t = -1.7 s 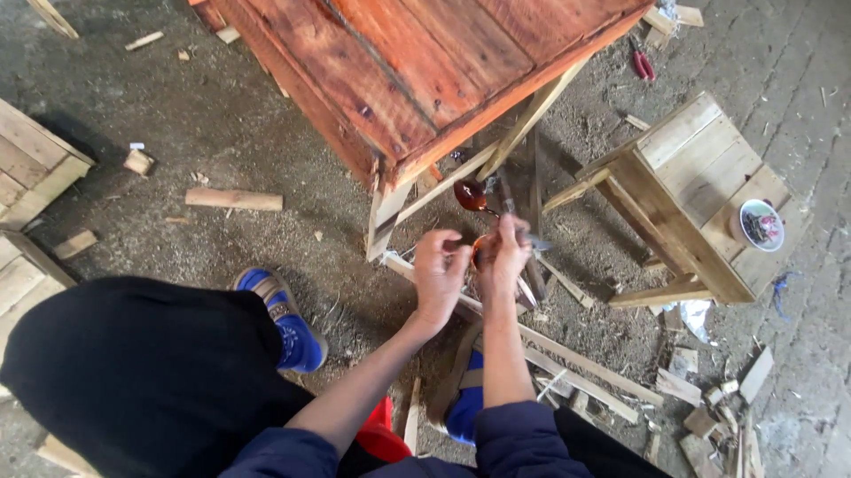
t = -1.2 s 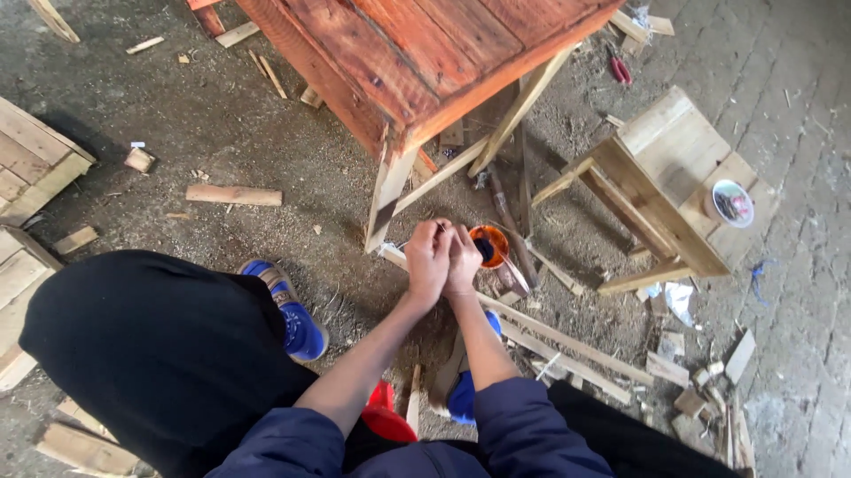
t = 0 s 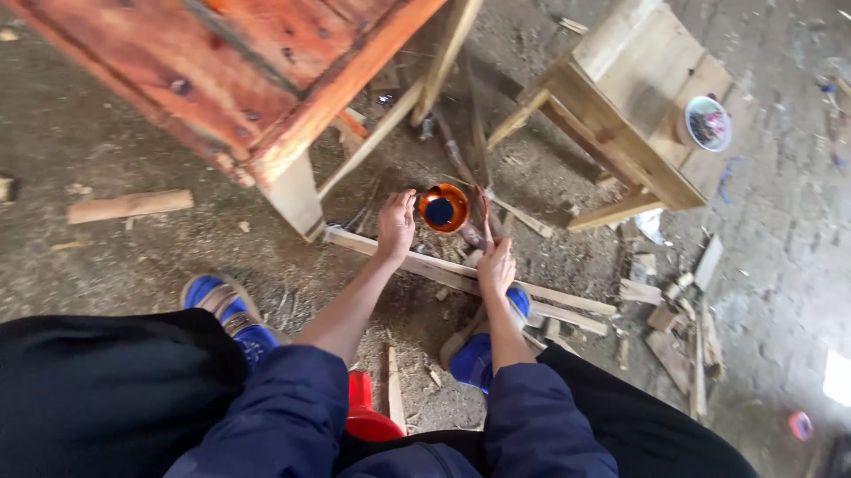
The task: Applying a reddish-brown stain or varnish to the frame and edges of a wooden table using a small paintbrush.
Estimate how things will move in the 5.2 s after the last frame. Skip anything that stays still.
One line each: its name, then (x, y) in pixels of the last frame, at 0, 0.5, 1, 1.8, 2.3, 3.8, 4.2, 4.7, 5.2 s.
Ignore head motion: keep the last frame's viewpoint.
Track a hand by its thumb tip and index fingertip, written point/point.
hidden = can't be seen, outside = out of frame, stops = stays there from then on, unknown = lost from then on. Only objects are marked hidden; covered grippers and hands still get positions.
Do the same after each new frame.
metal spoon coated in stain: (418, 199) (422, 218) stops
small thin-handled paintbrush: (485, 219) (485, 214) (470, 237) (466, 238) (460, 232) (470, 239) (441, 197) (417, 164) (435, 128)
left hand: (411, 195)/(414, 191) (397, 211)/(401, 224) (381, 201)/(397, 208) (381, 200)/(395, 208) (380, 204)/(393, 209) (394, 210)/(404, 212) (390, 234)/(380, 233) (304, 207)/(228, 173) (310, 213)/(303, 203)
right hand: (491, 242)/(494, 243) (490, 241)/(493, 238) (477, 255)/(476, 245) (474, 254)/(471, 246) (471, 248)/(463, 247) (471, 257)/(474, 259) (447, 226)/(447, 217) (424, 183)/(422, 179) (442, 142)/(440, 133)

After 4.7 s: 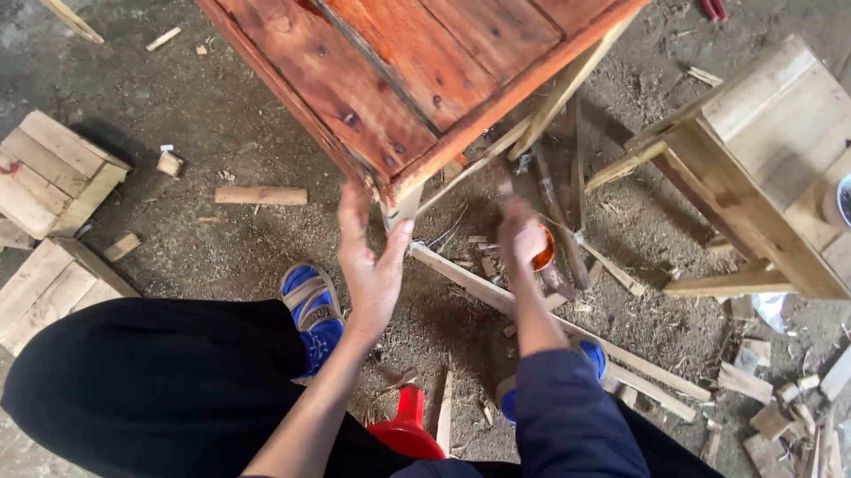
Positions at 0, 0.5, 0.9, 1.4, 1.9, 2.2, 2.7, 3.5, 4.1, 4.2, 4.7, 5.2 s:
small thin-handled paintbrush: (507, 197) (532, 165) (530, 162) hidden hidden hidden (420, 225) (403, 245) (448, 205) (409, 233) (404, 241) (438, 217)
left hand: (405, 220)/(351, 181) (406, 227)/(401, 217) (393, 247)/(388, 246) (385, 248)/(393, 230) (390, 216)/(394, 202) (391, 215)/(392, 203) (393, 218)/(384, 194) (398, 220)/(385, 201) (392, 219)/(382, 208) (388, 222)/(376, 209) (384, 225)/(377, 211) (397, 219)/(388, 200)
right hand: (510, 215)/(509, 212) (536, 179)/(536, 170) (528, 157)/(528, 157) (511, 188)/(506, 192) (437, 249)/(444, 244) (445, 238)/(449, 236) (403, 253)/(402, 253) (389, 262)/(388, 268) (440, 221)/(428, 230) (389, 255)/(392, 262) (375, 261)/(386, 268) (409, 247)/(418, 242)

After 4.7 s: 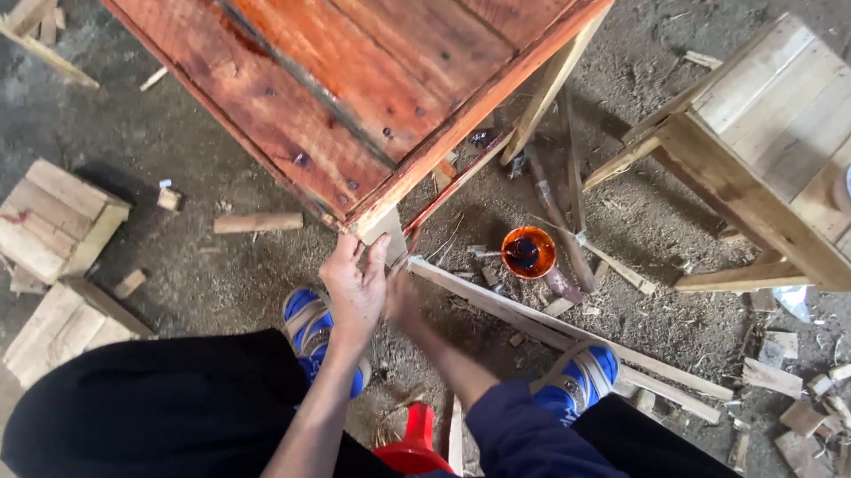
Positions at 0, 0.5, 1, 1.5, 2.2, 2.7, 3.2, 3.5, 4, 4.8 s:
small thin-handled paintbrush: (406, 255) (440, 227) (416, 249) (404, 268) (465, 258) (423, 243) (418, 251) (420, 248) (422, 237) (417, 209)
left hand: (377, 246)/(369, 232) (386, 241)/(377, 223) (388, 240)/(378, 223) (384, 241)/(375, 214) (396, 240)/(387, 219) (394, 240)/(384, 219) (390, 235)/(371, 208) (386, 236)/(372, 214) (382, 239)/(370, 222) (385, 241)/(374, 224)
right hand: (378, 277)/(390, 283) (412, 260)/(422, 254) (412, 258)/(399, 272) (395, 284)/(388, 290) (466, 269)/(459, 261) (419, 244)/(415, 244) (421, 272)/(411, 246) (416, 254)/(412, 243) (411, 243)/(411, 236) (409, 211)/(414, 221)

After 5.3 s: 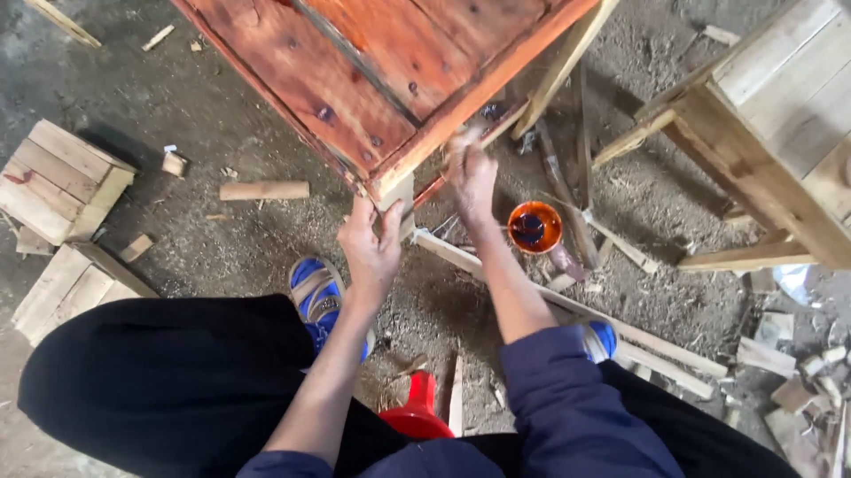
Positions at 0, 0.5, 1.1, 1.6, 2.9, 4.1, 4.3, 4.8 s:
small thin-handled paintbrush: (461, 146) (421, 170) (447, 162) (438, 180) (483, 171) (486, 170) (503, 170) (476, 210)
left hand: (399, 206)/(387, 184) (399, 203)/(388, 187) (394, 204)/(387, 201) (396, 205)/(390, 195) (392, 209)/(386, 204) (391, 216)/(376, 194) (391, 215)/(378, 200) (400, 221)/(356, 201)
right hand: (445, 138)/(438, 163) (420, 178)/(418, 180) (429, 169)/(427, 183) (434, 176)/(425, 191) (470, 205)/(466, 201) (471, 194)/(465, 206) (482, 180)/(475, 187) (481, 240)/(479, 239)

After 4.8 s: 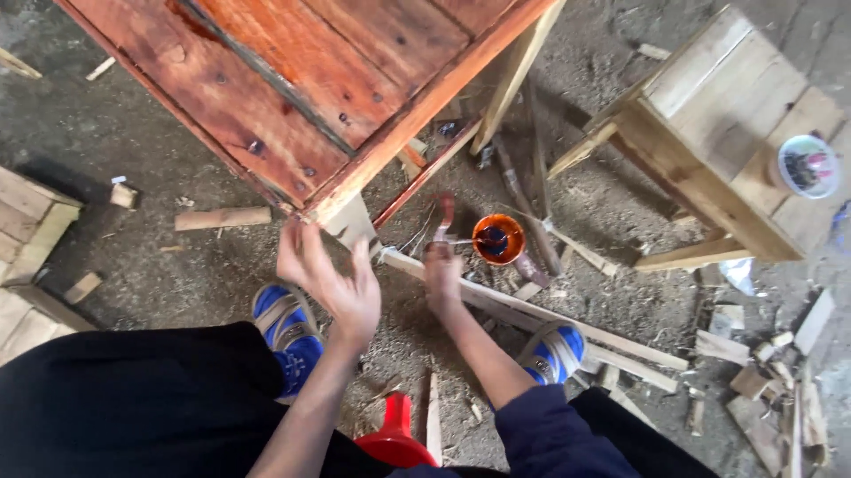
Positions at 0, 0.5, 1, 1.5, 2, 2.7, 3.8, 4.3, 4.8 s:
small thin-handled paintbrush: (444, 220) (564, 222) (539, 235) (533, 242) (519, 249) (509, 255) (509, 253) (519, 254) (434, 190)
left hand: (362, 235)/(316, 218) (474, 238)/(455, 250) (461, 218)/(463, 215) (460, 229)/(463, 232) (447, 220)/(454, 226) (446, 217)/(455, 222) (446, 215)/(457, 219) (458, 237)/(463, 243) (376, 271)/(329, 255)
right hand: (451, 250)/(449, 249) (552, 241)/(544, 253) (530, 257)/(524, 256) (525, 263)/(521, 264) (518, 271)/(515, 274) (516, 276)/(514, 277) (508, 274)/(509, 276) (514, 269)/(513, 270) (427, 205)/(420, 211)

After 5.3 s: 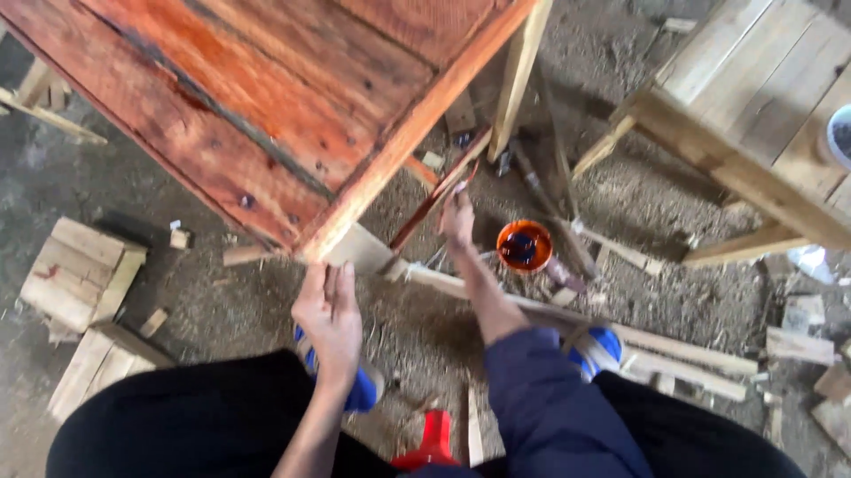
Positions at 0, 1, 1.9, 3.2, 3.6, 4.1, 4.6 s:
small thin-handled paintbrush: (465, 181) (475, 162) (485, 141) (454, 191) (449, 208) (430, 223) (440, 218)
left hand: (347, 282)/(340, 275) (350, 272)/(345, 293) (350, 277)/(344, 297) (348, 271)/(342, 296) (343, 279)/(330, 266) (344, 285)/(335, 273) (349, 282)/(340, 268)
right hand: (449, 199)/(443, 198) (466, 175)/(459, 173) (509, 127)/(492, 134) (441, 216)/(431, 217) (432, 218)/(427, 229) (415, 231)/(412, 236) (420, 243)/(425, 239)

